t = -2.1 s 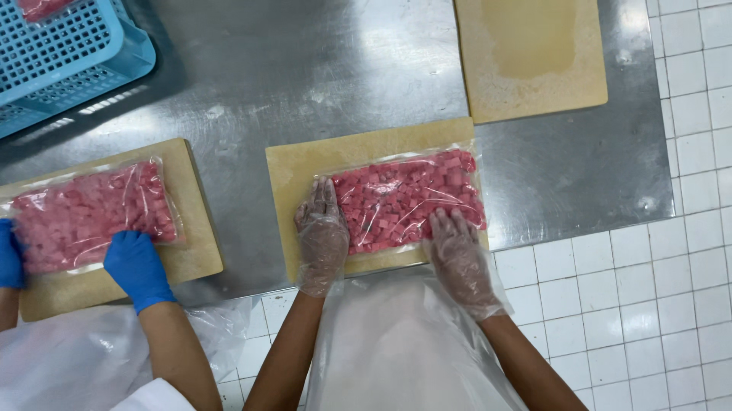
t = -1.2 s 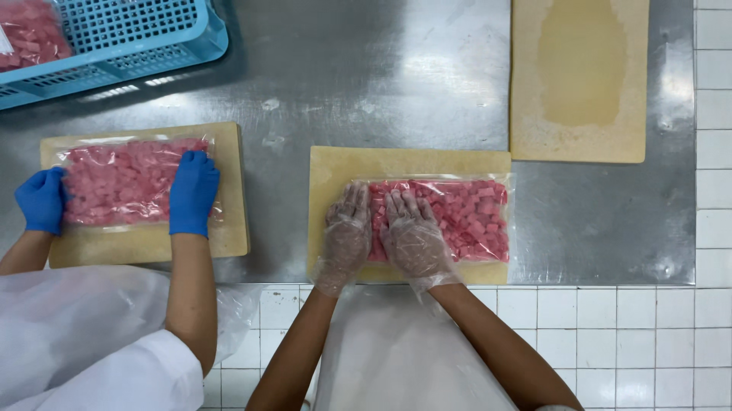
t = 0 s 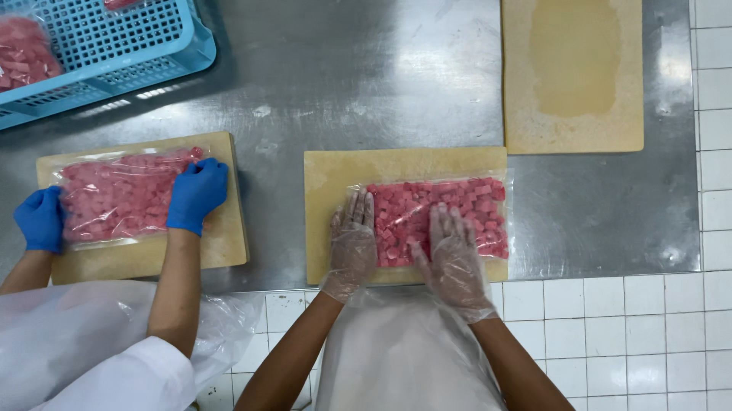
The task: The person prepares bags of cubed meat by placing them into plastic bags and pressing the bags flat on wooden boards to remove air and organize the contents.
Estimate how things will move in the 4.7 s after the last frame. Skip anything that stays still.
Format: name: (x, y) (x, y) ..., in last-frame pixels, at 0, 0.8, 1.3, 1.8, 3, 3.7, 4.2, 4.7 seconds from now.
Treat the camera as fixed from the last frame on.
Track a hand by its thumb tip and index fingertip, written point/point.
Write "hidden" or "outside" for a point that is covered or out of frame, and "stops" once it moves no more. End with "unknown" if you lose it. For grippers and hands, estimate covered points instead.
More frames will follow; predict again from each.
left hand: (367, 235)/(369, 195) (365, 230)/(368, 193) (365, 233)/(373, 194) (366, 246)/(371, 208) (365, 240)/(374, 206) (365, 214)/(368, 183) (369, 218)/(365, 190) (373, 221)/(369, 195)
right hand: (410, 249)/(433, 208) (428, 230)/(442, 194) (472, 210)/(476, 180) (395, 274)/(389, 249) (425, 252)/(442, 214) (460, 243)/(485, 212) (472, 248)/(488, 229) (483, 223)/(502, 217)

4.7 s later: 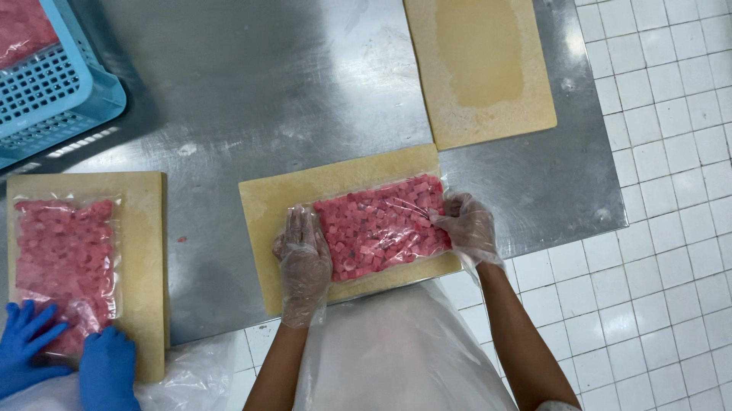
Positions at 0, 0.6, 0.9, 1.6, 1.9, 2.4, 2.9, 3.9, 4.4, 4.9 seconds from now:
left hand: (317, 237)/(307, 212) (317, 239)/(309, 214) (317, 240)/(311, 213) (315, 241)/(311, 214) (315, 240)/(311, 213) (315, 239)/(311, 214) (315, 239)/(311, 213) (308, 249)/(308, 213) (315, 234)/(311, 206) (314, 235)/(311, 205)
right hand: (425, 218)/(442, 209) (423, 209)/(439, 212) (421, 208)/(436, 217) (418, 208)/(422, 213) (417, 217)/(427, 215) (426, 211)/(438, 219) (424, 215)/(431, 209) (416, 219)/(432, 192) (430, 190)/(452, 175) (424, 196)/(433, 192)

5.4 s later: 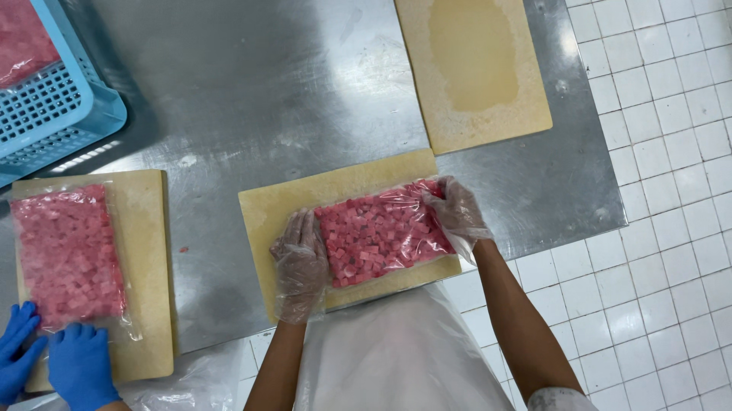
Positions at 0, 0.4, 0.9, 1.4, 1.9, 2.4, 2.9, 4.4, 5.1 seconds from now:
left hand: (314, 243)/(310, 213) (315, 243)/(310, 214) (315, 243)/(310, 213) (315, 241)/(311, 213) (315, 240)/(308, 211) (316, 244)/(314, 213) (313, 244)/(313, 210) (318, 257)/(321, 228) (321, 258)/(319, 227)
right hand: (420, 196)/(428, 190) (424, 191)/(429, 190) (434, 187)/(434, 200) (435, 192)/(439, 202) (420, 190)/(426, 190) (436, 192)/(440, 183) (400, 223)/(431, 196) (423, 223)/(439, 218) (446, 219)/(448, 213)

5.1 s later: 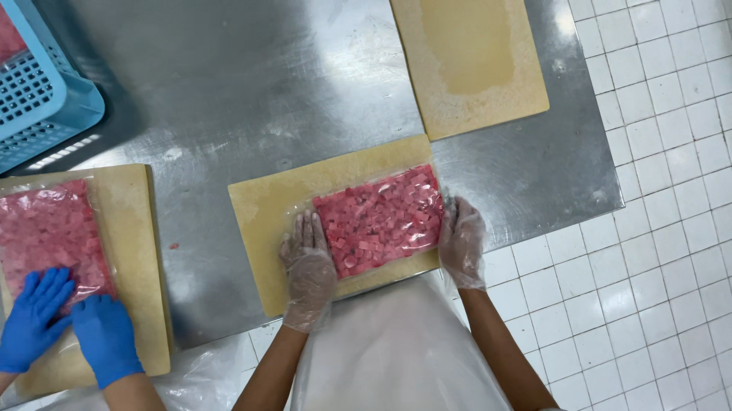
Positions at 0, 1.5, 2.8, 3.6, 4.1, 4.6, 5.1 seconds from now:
left hand: (318, 249)/(315, 218) (370, 245)/(351, 214) (327, 239)/(318, 209) (329, 274)/(324, 280) (334, 292)/(336, 267) (336, 245)/(330, 259) (329, 227)/(322, 241)
right hand: (445, 206)/(447, 199) (392, 268)/(383, 239) (367, 238)/(370, 193) (291, 206)/(293, 202) (297, 210)/(303, 202) (315, 205)/(327, 199) (431, 177)/(439, 174)

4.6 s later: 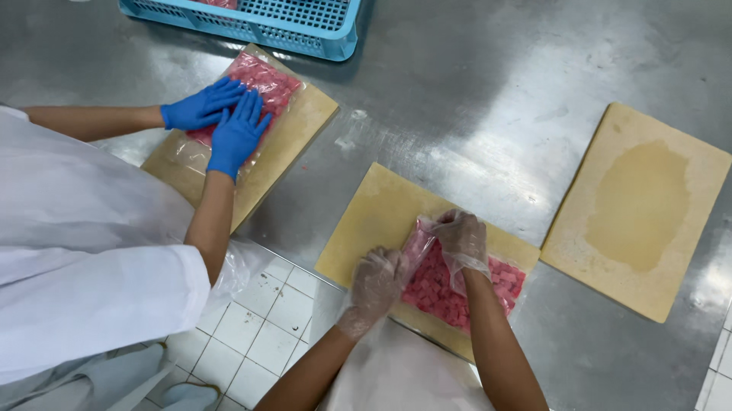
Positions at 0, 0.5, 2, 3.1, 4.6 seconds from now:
clear bag of red meat cubes: (460, 284) (460, 286) (371, 161) outside outside
left hand: (412, 267)/(394, 273) (416, 251)/(401, 256) (345, 105)/(356, 91) outside outside
right hand: (425, 228)/(435, 231) (525, 286)/(531, 291) (404, 206)/(404, 210) (370, 63)/(370, 64) (493, 198)/(504, 186)

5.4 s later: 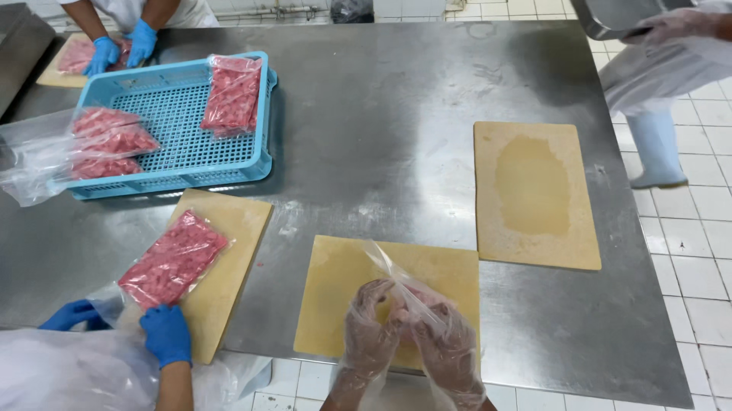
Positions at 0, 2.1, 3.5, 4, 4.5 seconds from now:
labeled clear bag of meat cubes: (414, 306) (483, 311) (426, 310) (425, 310) (420, 296)
left hand: (403, 311)/(393, 289) (470, 280)/(461, 289) (370, 296)/(361, 305) (376, 298)/(361, 308) (381, 296)/(382, 295)
right hand: (414, 318)/(416, 299) (483, 345)/(480, 351) (377, 310)/(404, 276) (373, 298)/(404, 264) (343, 311)/(379, 268)

